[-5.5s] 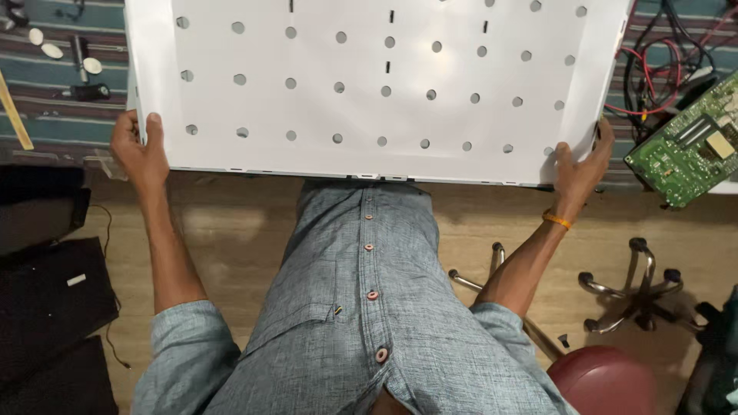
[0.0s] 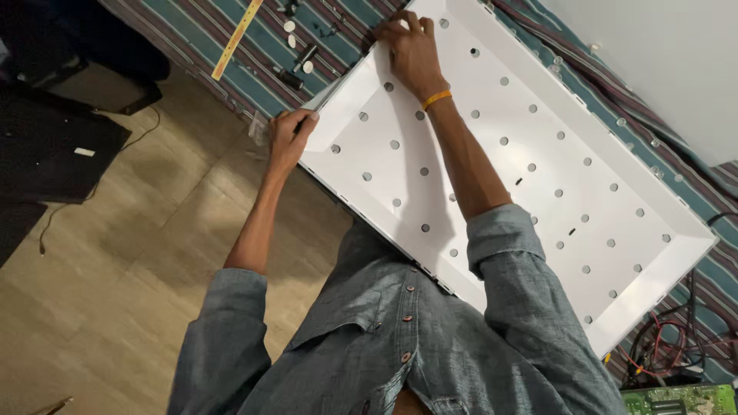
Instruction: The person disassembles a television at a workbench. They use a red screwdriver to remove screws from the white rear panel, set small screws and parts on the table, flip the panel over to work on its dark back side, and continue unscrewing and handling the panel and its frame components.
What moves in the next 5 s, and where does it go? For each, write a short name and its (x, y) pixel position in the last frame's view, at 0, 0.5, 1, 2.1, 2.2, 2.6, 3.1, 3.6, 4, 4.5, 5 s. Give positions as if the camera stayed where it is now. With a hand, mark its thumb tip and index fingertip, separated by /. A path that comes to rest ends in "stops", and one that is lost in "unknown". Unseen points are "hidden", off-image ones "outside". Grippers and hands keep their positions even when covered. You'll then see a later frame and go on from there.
white perforated TV panel: (507, 179) (508, 176) (507, 175) (504, 194) (503, 192) (503, 189) (512, 194) (513, 210) (504, 214) (493, 214) (452, 228)
left hand: (317, 113)/(316, 115) (323, 111)/(322, 115) (302, 101)/(307, 102) (322, 163)/(315, 161) (328, 163)/(321, 165) (285, 132)/(287, 125) (320, 138)/(316, 140) (345, 147)/(338, 138) (341, 143)/(344, 129) (323, 148)/(313, 131) (308, 194)/(298, 195)
right hand: (388, 37)/(367, 21) (369, 24)/(368, 23) (417, 36)/(410, 25) (550, 325)/(552, 314) (547, 327)/(548, 315) (487, 266)/(490, 255) (328, 185)/(338, 151) (336, 195)/(338, 175) (327, 201)/(332, 178) (353, 207)/(360, 192) (420, 302)/(420, 295)

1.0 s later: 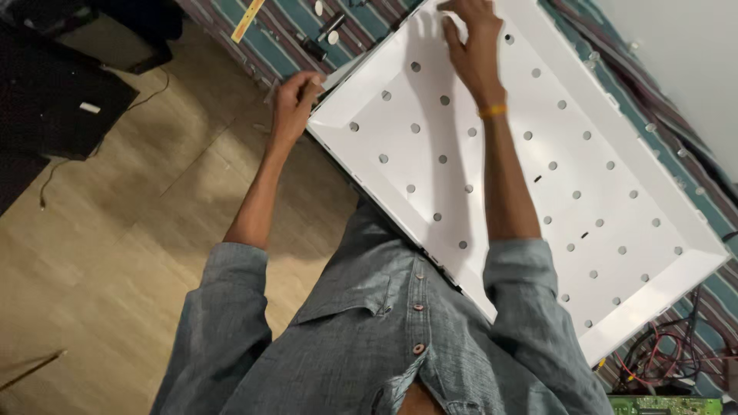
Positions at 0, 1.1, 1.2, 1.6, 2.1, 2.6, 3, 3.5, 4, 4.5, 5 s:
white perforated TV panel: (519, 173) (513, 191) (513, 190) (514, 186) (522, 192) (522, 208) (512, 212) (501, 210) (457, 221) (421, 179) (425, 159)
left hand: (318, 76)/(323, 78) (333, 143)/(325, 139) (338, 143)/(330, 144) (298, 106)/(300, 100) (333, 116)/(329, 117) (357, 128)/(351, 118) (353, 123)/(358, 109) (335, 127)/(327, 108) (316, 173)/(305, 172) (321, 154)/(325, 163) (291, 111)/(292, 124)
right hand: (445, 17)/(439, 5) (543, 325)/(546, 315) (540, 327)/(542, 316) (488, 262)/(492, 251) (337, 165)/(350, 132) (344, 176)/(348, 156) (334, 181)/(341, 158) (360, 190)/(369, 176) (418, 291)/(418, 284) (423, 262)/(406, 262) (484, 313)/(470, 309)

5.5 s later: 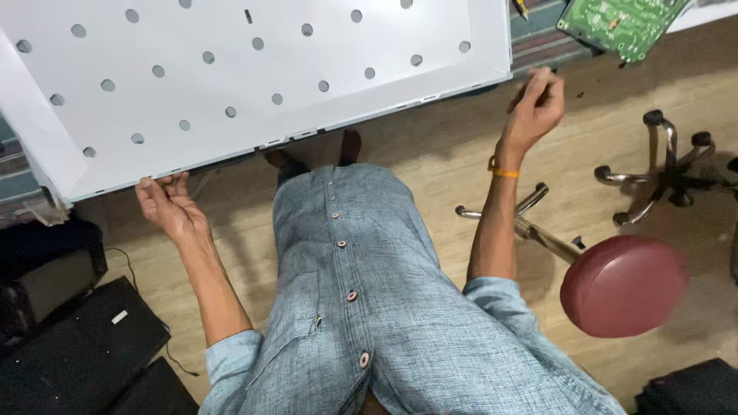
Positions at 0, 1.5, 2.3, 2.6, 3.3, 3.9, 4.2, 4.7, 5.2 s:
white perforated TV panel: (254, 46) outside stops
small white round-based plastic pin: hidden hidden (163, 99) (200, 3) outside (209, 68) (201, 116) (211, 20) outside
left hand: (142, 179)/(155, 178) (70, 87)/(61, 95) (248, 93)/(263, 92) (170, 101)/(172, 99) (140, 130)/(153, 130) (152, 107)/(144, 104) (139, 110)/(137, 111) (136, 116)/(137, 117) (152, 128)/(154, 128)
right hand: (544, 69)/(529, 75) outside (248, 91)/(247, 86) (284, 1)/outside outside (295, 75)/(292, 69) (272, 124)/(270, 117) (316, 35)/(312, 35) outside

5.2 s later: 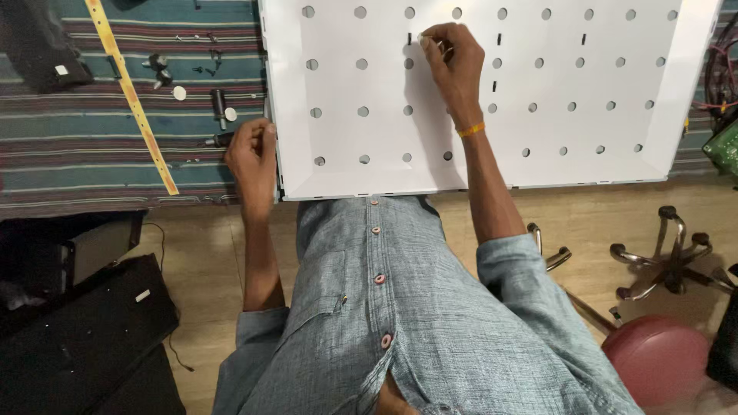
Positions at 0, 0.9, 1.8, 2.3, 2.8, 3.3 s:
left hand: (270, 126)/(268, 125) (260, 132)/(257, 129) (255, 140)/(253, 137) (258, 140)/(258, 137) (260, 138)/(260, 135) (251, 143)/(254, 141)

